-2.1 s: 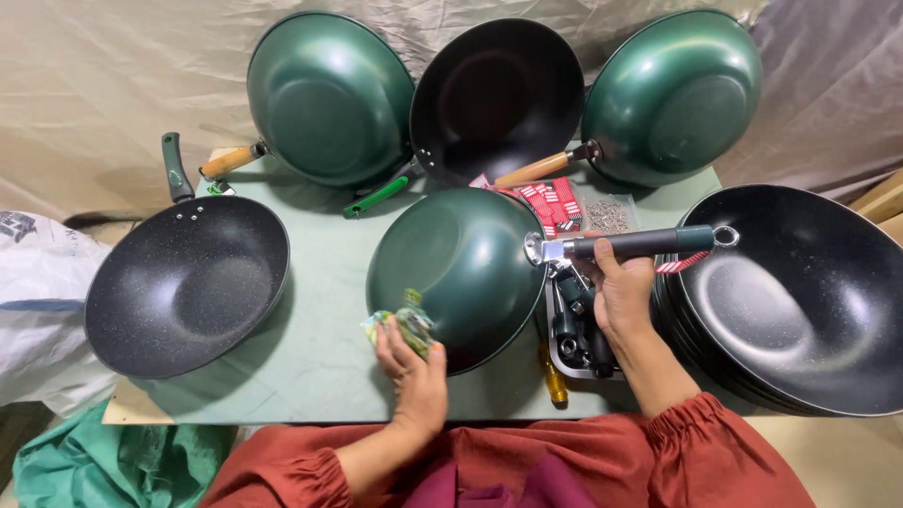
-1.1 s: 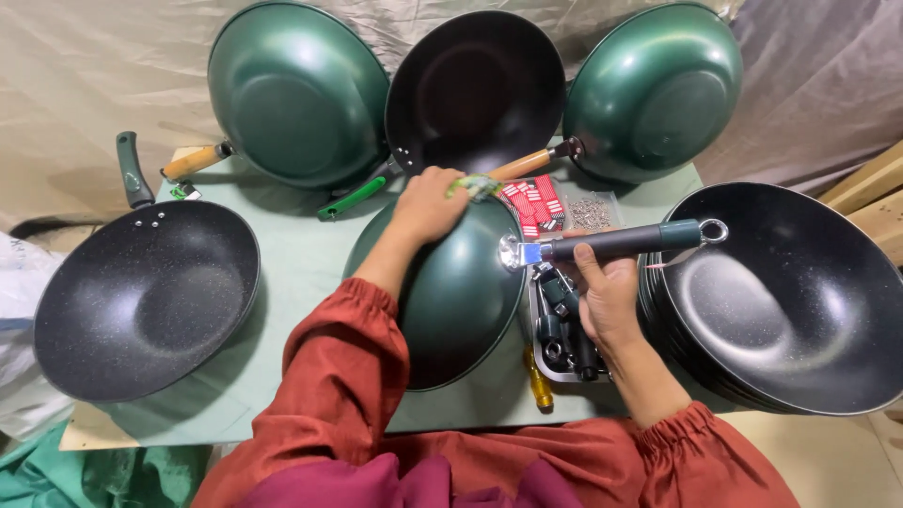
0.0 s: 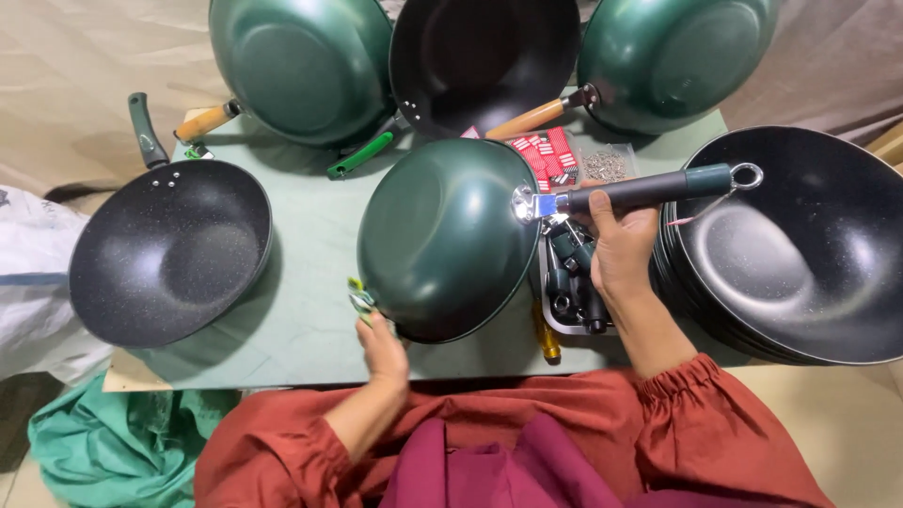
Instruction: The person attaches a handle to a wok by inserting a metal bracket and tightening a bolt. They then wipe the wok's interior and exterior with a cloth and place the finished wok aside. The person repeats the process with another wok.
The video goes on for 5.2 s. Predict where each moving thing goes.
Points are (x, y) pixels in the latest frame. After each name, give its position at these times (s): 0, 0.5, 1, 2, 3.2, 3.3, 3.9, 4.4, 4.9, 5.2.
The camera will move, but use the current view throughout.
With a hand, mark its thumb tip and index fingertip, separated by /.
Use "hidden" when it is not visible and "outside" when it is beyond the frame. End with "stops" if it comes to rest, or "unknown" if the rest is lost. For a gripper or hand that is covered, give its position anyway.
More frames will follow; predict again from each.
green wok with black and green handle: (450, 240) (448, 236) (445, 237) (348, 241) (221, 267) (194, 269) (141, 263) (148, 266) (129, 264) (130, 262)
green and yellow patterned cloth: (363, 299) (447, 350) (459, 322) (482, 269) stops
left hand: (375, 309)/(375, 311) (427, 345)/(435, 334) (512, 320)/(497, 306) (326, 332)/(303, 312) (166, 391)/(142, 382) (143, 389)/(99, 383) (71, 360)/(40, 362) (81, 354)/(44, 357) (113, 351)/(68, 370) (170, 349)/(94, 358)
right hand: (595, 191)/(626, 183) (593, 193)/(607, 181) (586, 199)/(601, 185) (302, 146)/(321, 76) (310, 203)/(307, 187) (280, 201)/(279, 184) (224, 203)/(229, 190) (228, 212)/(240, 196) (218, 242)/(242, 224) (322, 279)/(319, 274)

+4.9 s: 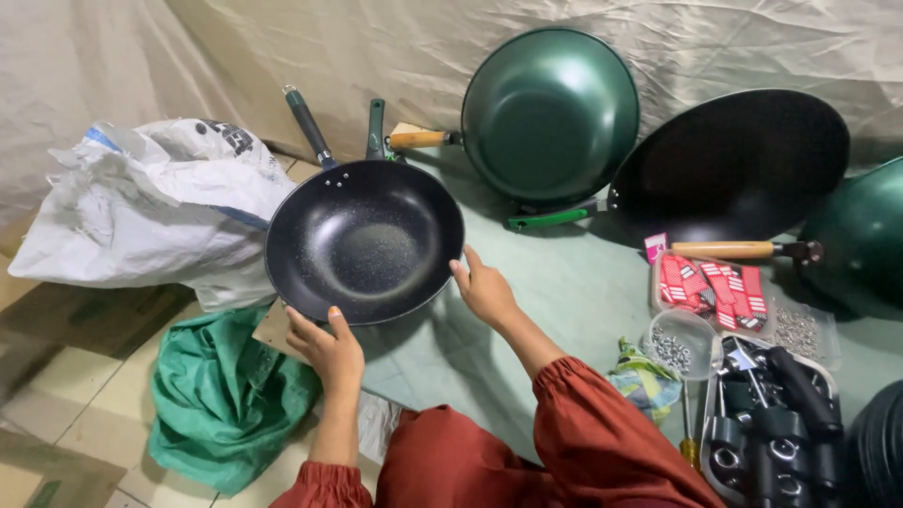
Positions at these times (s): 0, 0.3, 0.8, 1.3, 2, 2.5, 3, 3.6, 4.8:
green wok with black and green handle: (365, 241) (374, 241) (386, 238) stops
handleless wok with black interior: outside outside outside outside outside outside outside outside (622, 334)
left hand: (332, 311)/(292, 307) (383, 336)/(330, 315) (632, 393)/(647, 369) outside outside outside outside outside (653, 440)/(657, 464)
right hand: (454, 262)/(467, 251) (534, 340)/(524, 331) (832, 458)/(820, 420) outside outside outside outside outside (678, 373)/(675, 392)

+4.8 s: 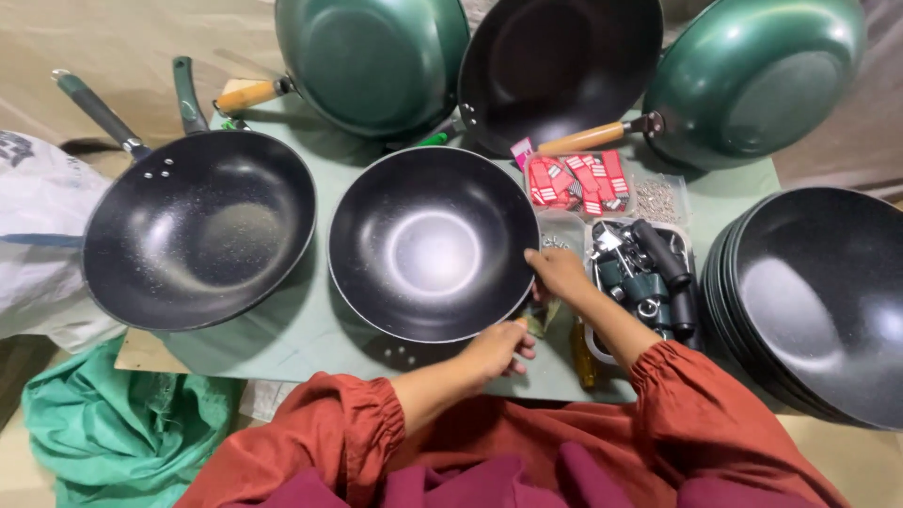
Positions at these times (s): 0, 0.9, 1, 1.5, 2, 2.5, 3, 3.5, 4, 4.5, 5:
handleless wok with black interior: (433, 244) (445, 230) (447, 233) (444, 236) (445, 237) (446, 234) (449, 230) (444, 237) stops
shiny metal handle bracket: hidden hidden hidden hidden hidden hidden hidden (624, 209) (519, 234) (495, 218) (487, 219)
left hand: (522, 324)/(531, 343) (492, 321)/(484, 317) (489, 321)/(484, 318) (479, 328)/(475, 326) (481, 325)/(479, 320) (511, 321)/(492, 300) (544, 305)/(527, 281) (551, 281)/(540, 238) (521, 237)/(524, 226) (489, 216)/(494, 209) (494, 216)/(481, 197)
right hand: (531, 256)/(534, 274) (505, 314)/(506, 303) (504, 311)/(511, 306) (555, 255)/(548, 251) (534, 281)/(525, 282) (591, 244)/(575, 229) (615, 235)/(614, 231) (612, 220)/(626, 201) (547, 217)/(530, 198) (515, 228)/(509, 197) (501, 240)/(500, 208)

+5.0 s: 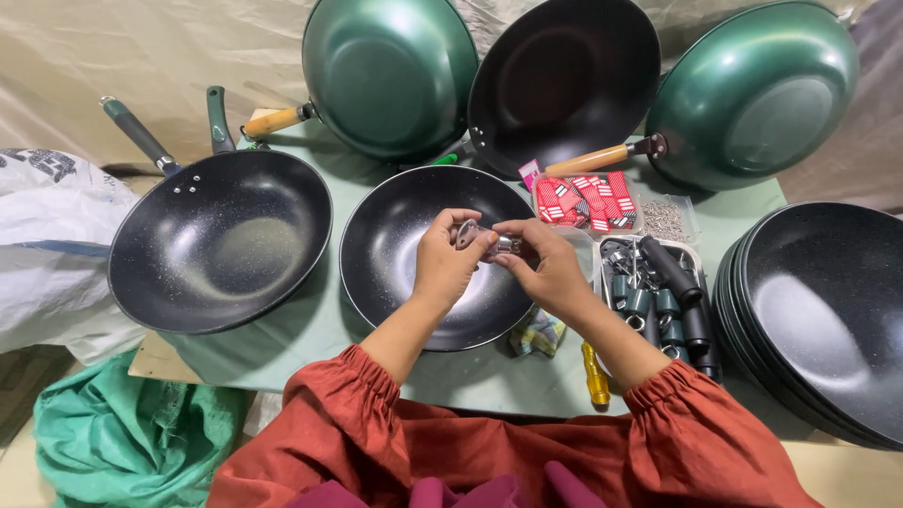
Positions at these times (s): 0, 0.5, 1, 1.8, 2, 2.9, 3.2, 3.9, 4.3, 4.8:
shiny metal handle bracket: (484, 238) (492, 224) (504, 238) (510, 227) (511, 228) (500, 241) (501, 236) (506, 237) (510, 237) (505, 232)
left hand: (490, 236)/(478, 219) (469, 229)/(476, 211) (487, 235)/(501, 216) (503, 242)/(500, 226) (504, 242)/(501, 227) (491, 231)/(494, 221) (481, 244)/(484, 219) (498, 251)/(503, 228) (500, 243)/(498, 234) (488, 228)/(502, 230)
right hand: (496, 258)/(495, 229) (513, 247)/(516, 222) (498, 257)/(507, 231) (527, 232)/(512, 232) (523, 233)/(510, 232) (513, 242)/(505, 238) (510, 250)/(514, 220) (504, 251)/(510, 228) (514, 247)/(516, 234) (505, 246)/(506, 236)

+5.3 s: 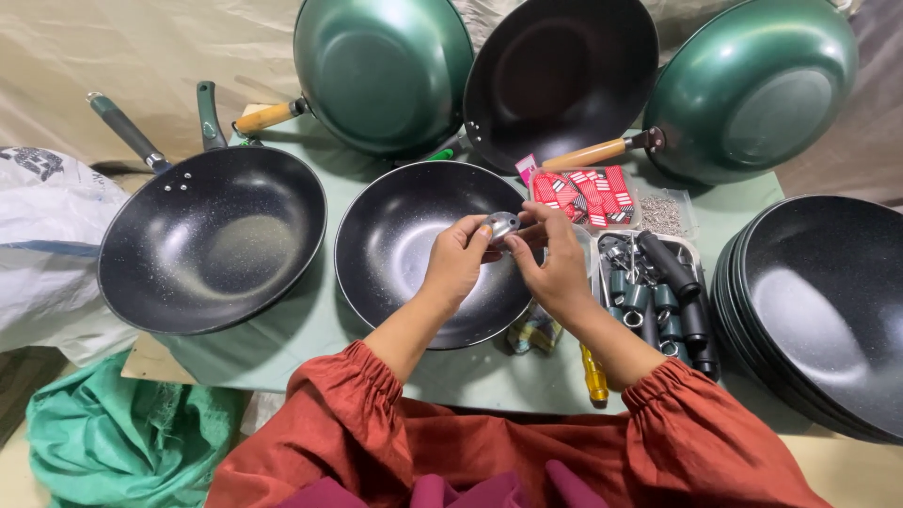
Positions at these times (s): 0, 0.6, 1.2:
right hand: (508, 235)/(523, 205) (508, 240)/(511, 233) (505, 267)/(517, 209)

